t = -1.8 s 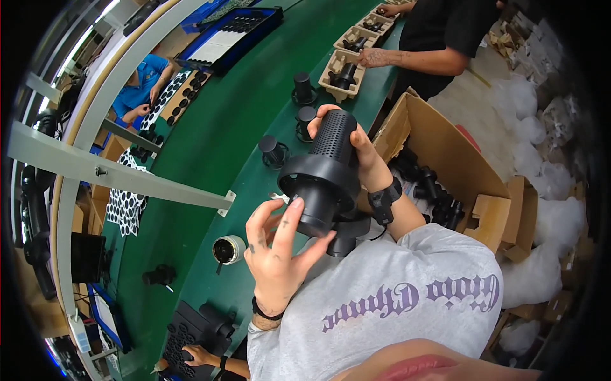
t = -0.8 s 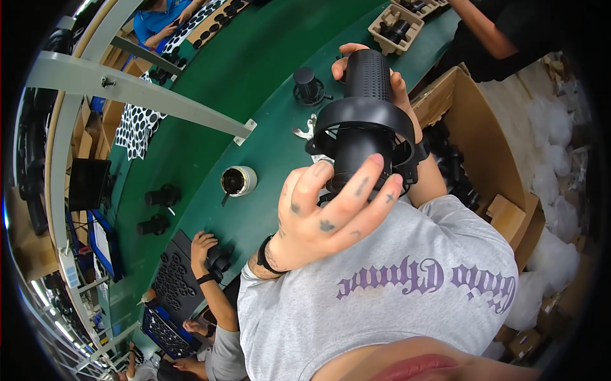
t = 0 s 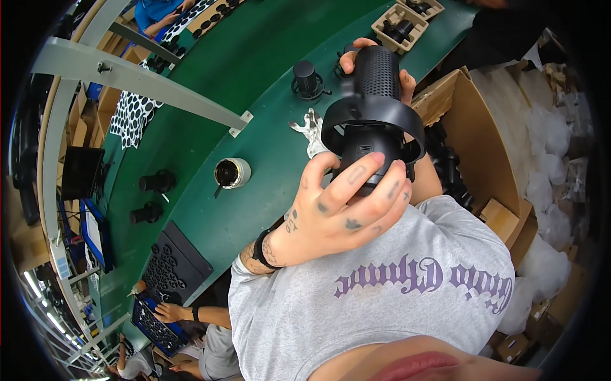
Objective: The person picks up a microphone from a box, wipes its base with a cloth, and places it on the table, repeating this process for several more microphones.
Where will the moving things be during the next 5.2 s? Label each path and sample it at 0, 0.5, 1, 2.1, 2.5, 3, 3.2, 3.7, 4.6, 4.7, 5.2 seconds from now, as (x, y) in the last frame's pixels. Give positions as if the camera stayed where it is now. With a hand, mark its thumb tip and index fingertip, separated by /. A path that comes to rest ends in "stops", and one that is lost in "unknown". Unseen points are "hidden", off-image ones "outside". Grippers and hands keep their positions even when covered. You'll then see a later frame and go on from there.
black microphone with ring mount: (372, 119) (368, 95) (339, 108) (404, 34) (387, 52) (389, 53) (385, 54) (417, 50) (380, 110) (386, 111) (370, 86)
left hand: (381, 186)/(403, 188) (366, 170)/(370, 161) (339, 149)/(295, 116) (242, 166)/(237, 156) (256, 160)/(257, 154) (258, 151)/(261, 147) (270, 148)/(273, 145) (303, 140)/(283, 115) (365, 174)/(379, 138) (370, 174)/(392, 147) (371, 139)/(325, 94)
right hand: (417, 73)/(355, 44) (415, 68)/(351, 40) (390, 60)/(338, 47) (416, 35)/(419, 12) (371, 44)/(383, 32) (381, 48)/(395, 38) (374, 49)/(388, 34) (467, 28)/(470, 22) (418, 30)/(397, 26) (418, 29)/(399, 26) (427, 38)/(397, 21)

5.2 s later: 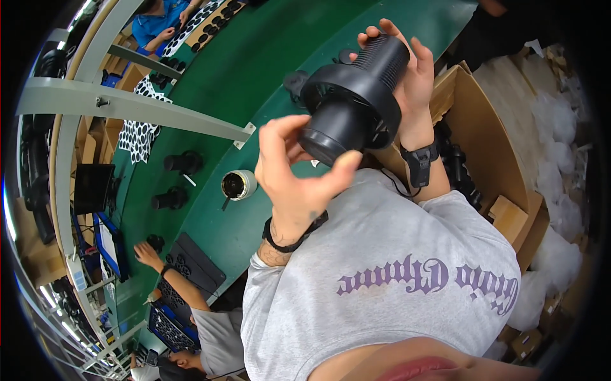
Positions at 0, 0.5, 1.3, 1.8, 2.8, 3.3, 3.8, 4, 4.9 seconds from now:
black microphone with ring mount: (355, 100) (353, 107) (413, 54) (402, 63) (407, 59) stops
left hand: (359, 154)/(308, 114) (358, 146)/(309, 122) (281, 160)/(283, 153) (287, 161)/(289, 155) (296, 162)/(295, 154) (308, 166)/(308, 158) (311, 178)/(309, 172) (306, 181)/(305, 173) (307, 173)/(307, 164)
right hand: (415, 39)/(383, 24) (391, 43)/(354, 36) (410, 44)/(424, 32) (398, 57)/(409, 44) (359, 110)/(361, 83) (357, 98)/(360, 76) (404, 173)/(416, 165) (392, 193)/(397, 186) (423, 190)/(430, 180)

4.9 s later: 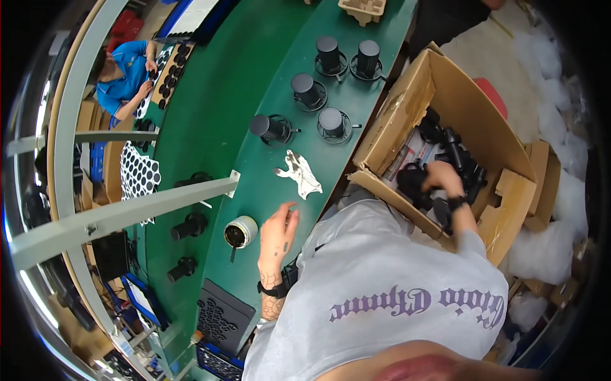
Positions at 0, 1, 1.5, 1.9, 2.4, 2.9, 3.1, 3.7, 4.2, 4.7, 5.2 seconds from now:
black microphone with ring mount: (420, 183) (325, 211) (325, 217) (325, 222) (314, 200) (237, 260) (237, 256) (219, 264) (238, 250) (237, 244) (234, 244)
stained white cloth: (300, 174) (300, 174) (300, 174) (300, 174) (300, 174) (298, 180) (304, 179) (303, 260) (298, 301) (292, 292) (290, 290)
left hand: (296, 213)/(295, 204) (337, 262)/(332, 272) (337, 267)/(372, 283) (350, 275)/(374, 284) (321, 272)/(286, 257) (246, 272)/(256, 248) (244, 275)/(256, 249) (229, 292)/(250, 254) (249, 286)/(265, 238) (251, 280)/(265, 237) (241, 277)/(266, 240)
right hand: (422, 189)/(428, 175) (338, 113)/(298, 120) (320, 106)/(279, 115) (315, 108)/(273, 121) (297, 99)/(261, 108) (291, 168)/(292, 162) (289, 168)/(288, 160) (280, 215)/(270, 208) (285, 258)/(260, 269) (294, 257)/(266, 267) (302, 268)/(280, 279)

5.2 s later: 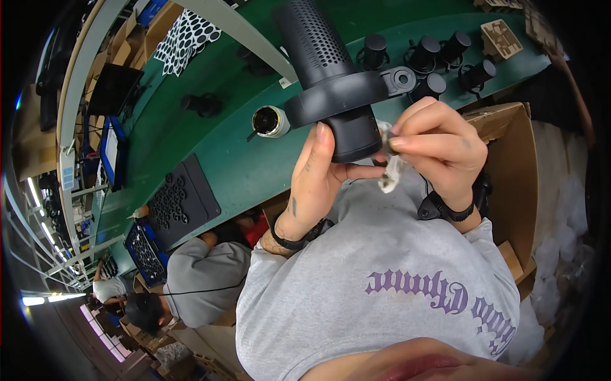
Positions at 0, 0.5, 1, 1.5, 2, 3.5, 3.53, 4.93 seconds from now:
black microphone with ring mount: (332, 86) (328, 82) (325, 74) (330, 75) (311, 67) (386, 59) (388, 60) (228, 115)
stained white cloth: (390, 160) (390, 157) (387, 154) hidden hidden hidden hidden (348, 110)
left hand: (316, 121)/(359, 110) (311, 117)/(360, 108) (315, 111)/(349, 102) (321, 110)/(339, 94) (315, 108)/(330, 89) (338, 76)/(430, 99) (343, 76)/(432, 101) (224, 133)/(253, 120)
right hand: (393, 155)/(388, 140) (391, 136)/(386, 105) (380, 124)/(364, 105) (371, 128)/(359, 94) (366, 139)/(353, 114) (411, 3)/(344, 7) (415, 4)/(349, 11) (325, 95)/(328, 94)

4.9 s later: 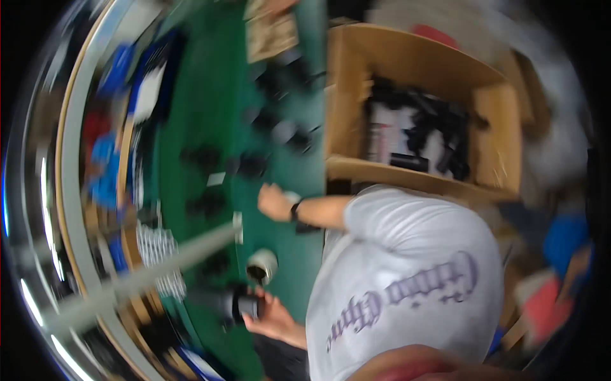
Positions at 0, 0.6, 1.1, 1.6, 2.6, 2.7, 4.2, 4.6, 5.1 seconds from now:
black microphone with ring mount: (229, 303) (275, 166) (411, 146) (475, 163) (506, 195) (507, 198) (301, 206) (244, 212) (220, 226)
stained white cloth: (289, 198) (374, 210) (482, 237) (510, 257) (503, 284) (503, 285) (345, 295) (303, 273) hidden
left hand: (238, 314)/(244, 289) (269, 193)/(296, 182) (388, 172)/(409, 175) (454, 175)/(463, 187) (482, 212)/(485, 227) (484, 218)/(487, 233) (297, 259)/(353, 232) (243, 255)/(295, 215) (218, 269)/(259, 219)
right hand: (269, 205)/(269, 202) (361, 189)/(358, 180) (467, 224)/(477, 213) (497, 245)/(505, 241) (510, 263)/(517, 260) (508, 266)/(517, 264) (366, 265)/(336, 277) (334, 238)/(300, 254) (245, 179)/(238, 191)

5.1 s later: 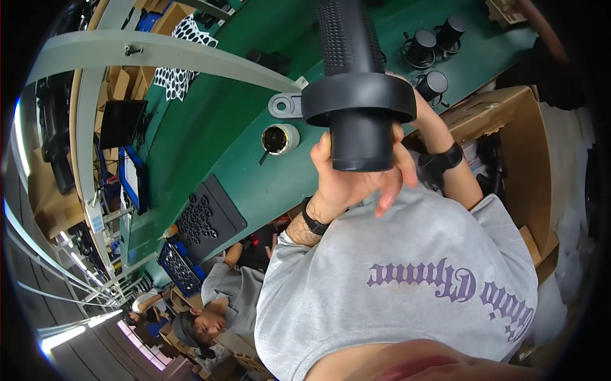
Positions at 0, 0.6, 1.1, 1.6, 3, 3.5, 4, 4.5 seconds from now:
black microphone with ring mount: (356, 88) (337, 104) (352, 105) (375, 111) (439, 111) (466, 107) (477, 74) (469, 73)
left hand: (299, 120)/(396, 124) (303, 137)/(394, 155) (302, 139)/(396, 165) (330, 137)/(413, 173) (394, 151)/(382, 130) (381, 121)/(380, 111) (337, 138)/(353, 135) (350, 132)/(360, 128)
right hand: (380, 74)/(356, 72) (334, 20)/(299, 36) (334, 23)/(303, 39) (366, 25)/(330, 31) (506, 84)/(467, 28) (448, 123)/(489, 67) (472, 69)/(485, 59) (480, 85)/(495, 78)

